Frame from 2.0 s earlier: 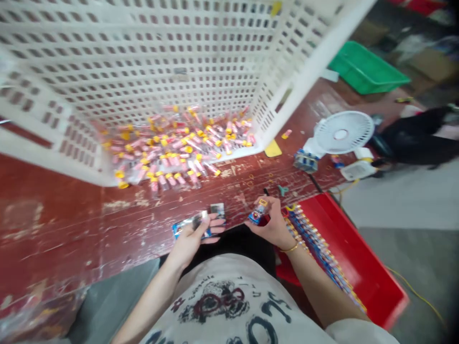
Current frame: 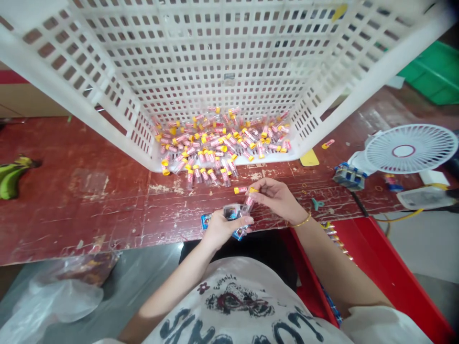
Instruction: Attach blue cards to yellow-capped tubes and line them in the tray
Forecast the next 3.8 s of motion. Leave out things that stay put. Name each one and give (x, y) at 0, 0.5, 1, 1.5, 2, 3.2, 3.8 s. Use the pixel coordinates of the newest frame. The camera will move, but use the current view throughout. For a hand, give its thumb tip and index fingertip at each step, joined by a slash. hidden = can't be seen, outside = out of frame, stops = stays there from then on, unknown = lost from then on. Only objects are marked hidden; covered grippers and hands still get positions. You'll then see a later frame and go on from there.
yellow-capped pink tube: (250, 199) (265, 216) (255, 206) (258, 187) (278, 189) (246, 208) (258, 214)
left hand: (254, 218)/(248, 218) (240, 202)/(244, 209) (247, 216)/(248, 217) (253, 228)/(249, 224) (252, 217)/(251, 218) (253, 206)/(256, 207) (259, 213)/(260, 213)
right hand: (251, 197)/(256, 195) (258, 201)/(263, 203) (247, 204)/(253, 208) (257, 184)/(263, 181) (276, 180)/(284, 184) (249, 210)/(251, 202) (248, 229)/(259, 204)

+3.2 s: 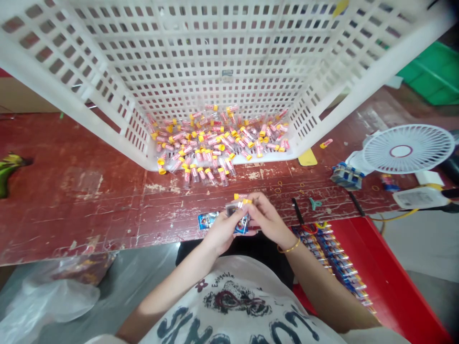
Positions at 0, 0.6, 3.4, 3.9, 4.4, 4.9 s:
stack of blue cards: (235, 215) (238, 211) (213, 224) (221, 219) (229, 217) (230, 217)
yellow-capped pink tube: (243, 208) (256, 214) hidden hidden hidden hidden
yellow-capped pink tube: (242, 197) (242, 197) (242, 197) (249, 194) (258, 197) (247, 210)
left hand: (251, 206)/(254, 206) (257, 213)/(257, 212) (226, 218)/(229, 215) (235, 218)/(236, 217) (249, 221)/(246, 220) (248, 215)/(249, 210)
right hand: (247, 210)/(249, 202) (245, 229)/(257, 204) (248, 196)/(245, 189) (252, 195)/(258, 185) (261, 203)/(264, 194) (252, 209)/(253, 204)

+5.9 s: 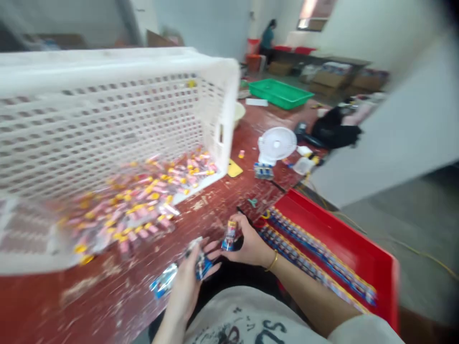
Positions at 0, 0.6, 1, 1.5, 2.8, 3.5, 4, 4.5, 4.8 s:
stack of blue cards: (199, 261) (220, 252) (207, 256) (165, 279) (177, 272) (175, 253) (180, 266) (209, 285) (224, 288)
yellow-capped pink tube: (230, 235) (330, 253) hidden hidden hidden hidden hidden hidden hidden
yellow-capped pink tube: hidden hidden hidden (179, 194) (180, 249) (189, 256) (195, 249) (249, 230) (343, 257)
left hand: (202, 245)/(209, 240) (231, 247)/(226, 243) (219, 249)/(217, 246) (175, 265)/(184, 265) (196, 265)/(195, 265) (181, 239)/(198, 242) (190, 253)/(198, 251) (216, 272)/(222, 265) (231, 285)/(234, 284)
right hand: (226, 250)/(230, 224) (323, 260)/(332, 248) (308, 235)/(311, 226) (179, 198)/(177, 194) (179, 240)/(185, 235) (190, 278)/(185, 241) (193, 274)/(190, 241) (245, 243)/(250, 220) (334, 260)/(343, 248)

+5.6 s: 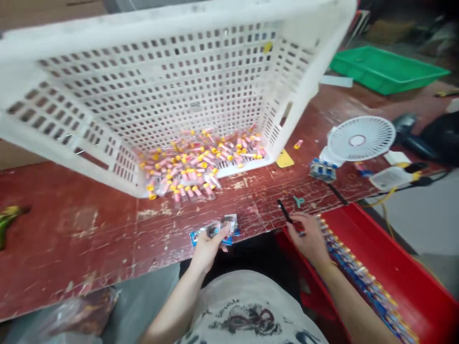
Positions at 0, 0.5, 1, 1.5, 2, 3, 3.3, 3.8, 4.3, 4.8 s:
stack of blue cards: (217, 231) (193, 232) (199, 226) (207, 217) (211, 220) (239, 227) (208, 227) (202, 226) (204, 223) (206, 221)
yellow-capped pink tube: hidden (213, 190) (210, 209) (222, 219) (265, 221) hidden hidden hidden hidden hidden
yellow-capped pink tube: hidden hidden hidden hidden hidden hidden (226, 189) (219, 192) (220, 199) (215, 219)
left hand: (230, 228)/(230, 230) (207, 226)/(209, 226) (214, 221)/(216, 219) (219, 216)/(224, 215) (221, 218)/(225, 217) (252, 231)/(251, 226) (222, 227)/(225, 227) (217, 227)/(219, 222) (222, 226)/(221, 223) (220, 218)/(225, 215)
right hand: (293, 227)/(294, 221) (206, 197)/(212, 183) (210, 211)/(216, 202) (216, 235)/(221, 209) (258, 233)/(269, 209) (366, 264)/(376, 259) (222, 189)/(223, 188) (218, 201)/(224, 183) (222, 206)/(225, 196) (216, 228)/(218, 211)

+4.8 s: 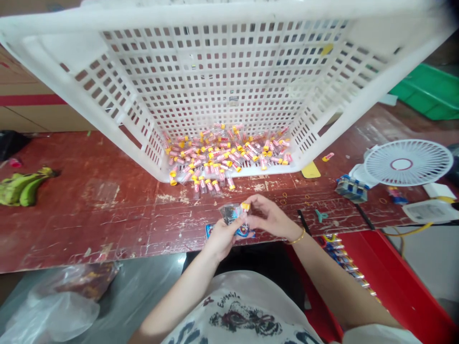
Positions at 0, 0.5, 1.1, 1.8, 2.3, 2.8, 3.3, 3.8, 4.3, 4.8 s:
stack of blue cards: (231, 215) (235, 214) (234, 215) (270, 227) (267, 228) (223, 223) (214, 218) (201, 214) (214, 217) (221, 218)
yellow-capped pink tube: (244, 215) (251, 218) (249, 219) outside hidden hidden hidden hidden hidden hidden
yellow-capped pink tube: hidden hidden hidden hidden hidden (231, 181) (229, 208) (222, 205) (247, 196) (238, 202)
left hand: (248, 214)/(250, 213) (253, 217)/(255, 216) (252, 215)/(255, 215) (285, 230)/(280, 225) (284, 234)/(275, 233) (234, 222)/(234, 222) (226, 218)/(224, 217) (215, 213)/(215, 214) (227, 219)/(224, 216) (235, 217)/(235, 215)
right hand: (244, 224)/(246, 208) (242, 236)/(252, 210) (243, 238)/(249, 213) outside (384, 305)/(389, 295) (229, 185)/(230, 181) (240, 204)/(240, 196) (222, 209)/(222, 205) (246, 199)/(249, 186) (239, 203)/(244, 195)

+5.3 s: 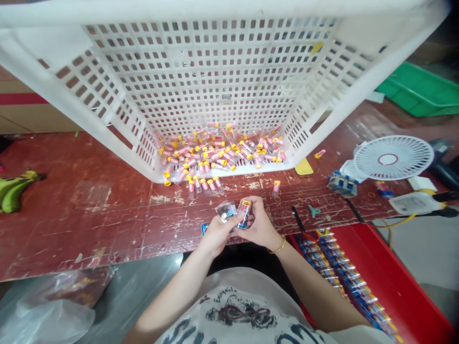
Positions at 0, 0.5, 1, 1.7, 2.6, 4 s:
stack of blue cards: (226, 211) (237, 219) (266, 233) (249, 220) (239, 216) (244, 216)
yellow-capped pink tube: (244, 213) (281, 222) outside hidden hidden hidden
yellow-capped pink tube: (276, 188) (276, 188) (276, 188) (276, 188) (260, 197) (259, 217)
left hand: (244, 213)/(246, 212) (245, 215)/(248, 215) (282, 237)/(274, 234) (263, 220)/(261, 222) (257, 220)/(251, 217) (263, 219)/(260, 218)
right hand: (233, 229)/(243, 205) (265, 230)/(280, 210) outside (310, 220)/(312, 218) (260, 202)/(267, 194) (253, 232)/(263, 209)

